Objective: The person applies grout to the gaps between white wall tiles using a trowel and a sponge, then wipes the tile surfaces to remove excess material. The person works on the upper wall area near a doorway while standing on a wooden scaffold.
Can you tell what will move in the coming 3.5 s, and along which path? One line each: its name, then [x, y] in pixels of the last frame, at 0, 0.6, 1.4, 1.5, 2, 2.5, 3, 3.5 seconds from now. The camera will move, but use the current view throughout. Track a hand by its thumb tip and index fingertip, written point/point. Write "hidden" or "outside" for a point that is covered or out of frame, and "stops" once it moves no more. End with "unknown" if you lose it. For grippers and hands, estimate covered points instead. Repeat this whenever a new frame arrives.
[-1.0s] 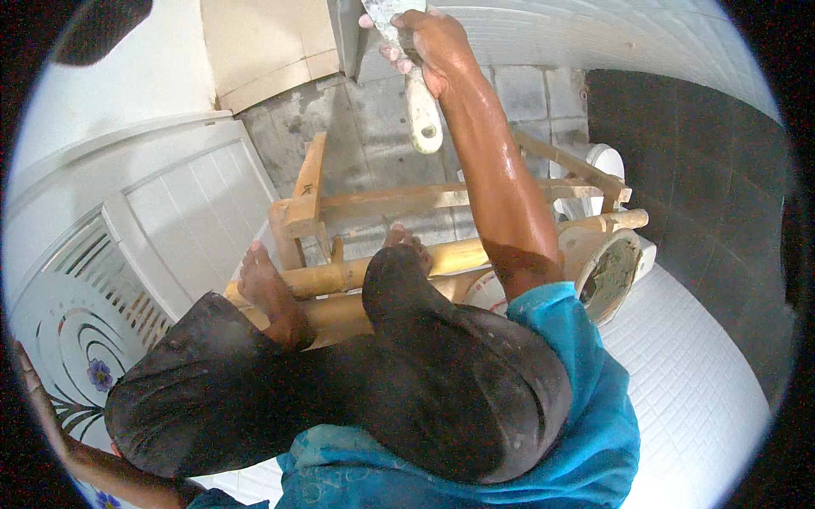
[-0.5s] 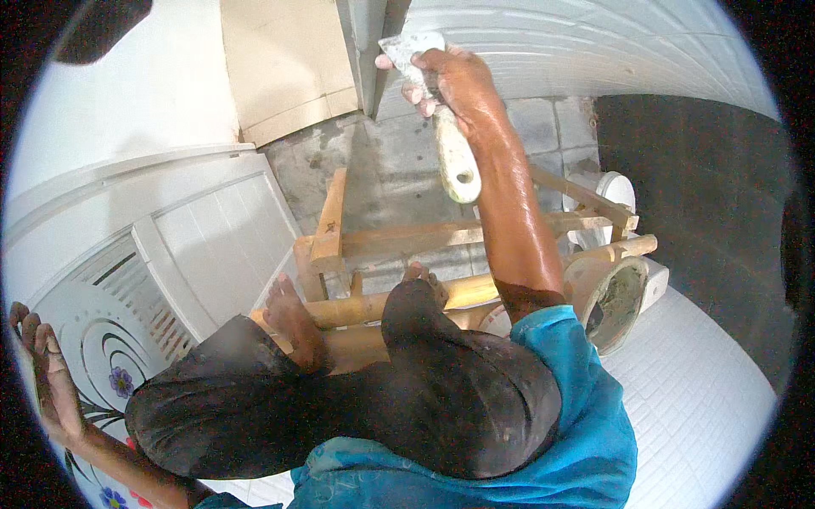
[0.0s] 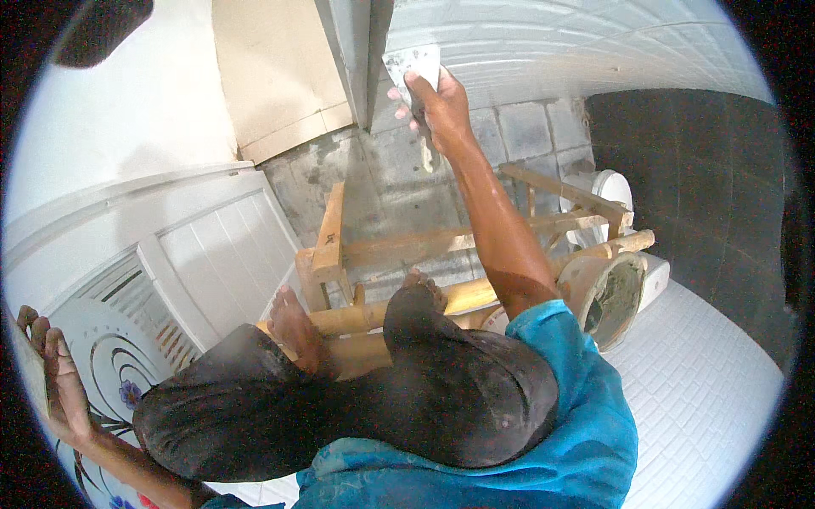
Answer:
metal putty knife with pale handle: [419, 102] [417, 72] [429, 13] [427, 30] [487, 194] [617, 258] [625, 283] [601, 254]
right hand: [409, 73]/[404, 67] [405, 43]/[400, 38] outside outside [491, 160]/[484, 156] [624, 236]/[617, 223] [628, 259]/[626, 241] [604, 229]/[592, 218]

